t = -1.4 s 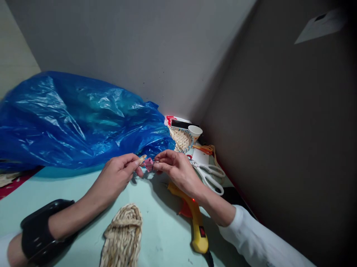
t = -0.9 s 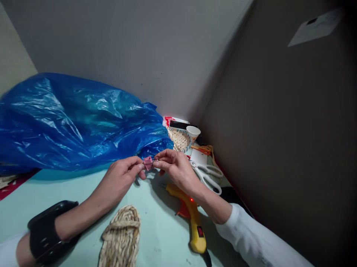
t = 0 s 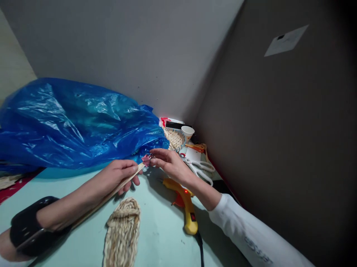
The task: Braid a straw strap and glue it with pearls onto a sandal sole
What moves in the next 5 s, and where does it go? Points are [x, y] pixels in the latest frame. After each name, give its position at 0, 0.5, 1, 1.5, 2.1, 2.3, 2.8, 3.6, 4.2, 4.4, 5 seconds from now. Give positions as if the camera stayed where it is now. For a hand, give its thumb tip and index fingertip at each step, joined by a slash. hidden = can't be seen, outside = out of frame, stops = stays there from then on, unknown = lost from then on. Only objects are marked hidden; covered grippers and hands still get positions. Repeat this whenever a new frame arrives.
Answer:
pink binder clip: [146, 159] [149, 172] [155, 194] [158, 205] [169, 177] [165, 170] [160, 169] [157, 174] [153, 178] [151, 180] [150, 179]
bunch of straw strips: [114, 192] [101, 244] [120, 261] outside [182, 229] [181, 224] [185, 231] [175, 235] [165, 235] [155, 203] [148, 230]
left hand: [142, 164]/[140, 175] [147, 181]/[142, 190] [148, 208]/[142, 226] [140, 200]/[141, 189] [153, 167]/[150, 168] [161, 171]/[163, 167] [158, 160]/[157, 160] [157, 163]/[155, 160] [158, 164]/[156, 162] [155, 164]/[152, 163] [155, 188]/[143, 188]
right hand: [150, 160]/[146, 154] [155, 167]/[157, 161] [137, 239]/[148, 217] [144, 226]/[149, 215] [162, 182]/[165, 184] [161, 177]/[162, 179] [161, 180]/[162, 177] [161, 194]/[158, 188] [156, 205]/[153, 199] [152, 213]/[153, 206] [152, 210]/[151, 202]

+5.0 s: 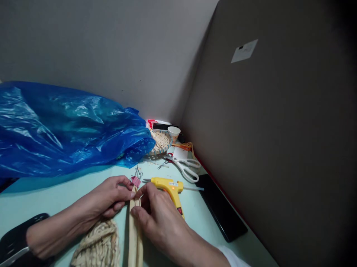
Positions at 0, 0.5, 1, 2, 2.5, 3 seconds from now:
bunch of straw strips: [134, 230] [142, 243] [142, 248] [143, 250] [141, 252] [142, 256]
small woven straw sandal sole: [98, 248] [97, 265] [71, 245] [68, 242] stops
left hand: [141, 187]/[130, 190] [127, 215]/[121, 206] [82, 210]/[97, 200] [148, 206]/[137, 212] [144, 201]/[137, 214] unknown
right hand: [138, 209]/[137, 202] [141, 207]/[139, 192] [143, 209]/[140, 193] [145, 211]/[143, 193] [145, 213]/[145, 198] [144, 214]/[141, 200]

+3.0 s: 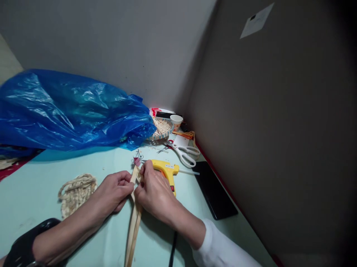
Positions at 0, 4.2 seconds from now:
right hand: [140, 188]/[138, 176] [141, 183]/[141, 185]

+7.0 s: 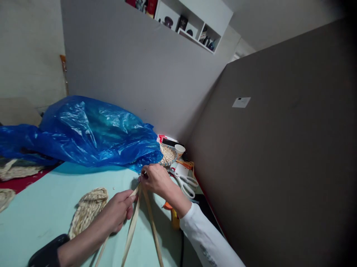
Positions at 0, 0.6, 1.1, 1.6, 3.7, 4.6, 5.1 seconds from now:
pink binder clip: [142, 177] [156, 187] [144, 199] [145, 194] [139, 185] [146, 186] [146, 186]
bunch of straw strips: [136, 214] [153, 232] [147, 243] [164, 251] [144, 208] [141, 204] [141, 232]
left hand: [140, 194]/[139, 200] [144, 184]/[146, 183] [145, 189]/[137, 191] [136, 196]/[131, 190] [150, 173]/[148, 171] [144, 195]/[139, 196] [145, 193]/[141, 202]
right hand: [136, 178]/[139, 172] [162, 191]/[163, 183] [151, 213]/[141, 200] [145, 202]/[147, 197] [142, 217]/[141, 206] [156, 213]/[154, 208] [146, 202]/[145, 206]

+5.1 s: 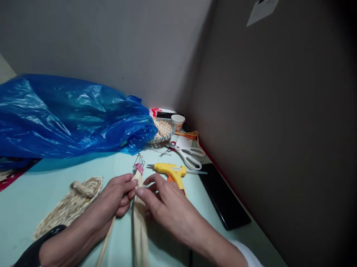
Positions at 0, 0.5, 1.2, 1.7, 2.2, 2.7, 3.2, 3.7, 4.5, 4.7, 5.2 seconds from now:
bunch of straw strips: [139, 219] [143, 214] [144, 223] [138, 225] [153, 211] [148, 214] [125, 222] [124, 226] [126, 224] [126, 221] [148, 228]
left hand: [140, 175]/[138, 185] [142, 175]/[139, 187] [132, 184]/[129, 197] unknown
right hand: [135, 188]/[140, 190] [150, 182]/[144, 180] [135, 177]/[138, 186] [128, 185]/[133, 183] [133, 183]/[137, 180] [157, 181]/[151, 186] [137, 195]/[134, 195] [137, 183]/[141, 184] [135, 181]/[140, 182] [134, 180]/[140, 182] [131, 182]/[136, 181]

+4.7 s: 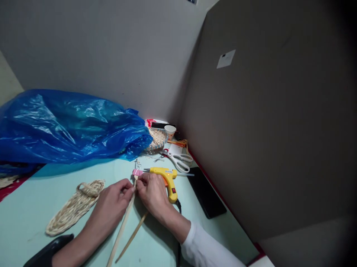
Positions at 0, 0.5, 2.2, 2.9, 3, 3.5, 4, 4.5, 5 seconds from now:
bunch of straw strips: [126, 217] [146, 221] [123, 219] [136, 220] [138, 221] [154, 217] [155, 213] [161, 213] [140, 188]
left hand: [137, 187]/[133, 196] [140, 200]/[136, 207] [138, 180]/[139, 184] [138, 189]/[135, 201] [139, 194]/[137, 204] [145, 203]/[142, 198] [145, 183]/[141, 181] [147, 181]/[146, 181] [145, 179]/[144, 180]
right hand: [133, 182]/[138, 184] [131, 183]/[135, 183] [134, 185]/[137, 185] [134, 183]/[138, 190] [134, 182]/[139, 189] [134, 184]/[137, 184] [136, 183]/[137, 182] [141, 185]/[143, 194] [144, 206]/[137, 202]

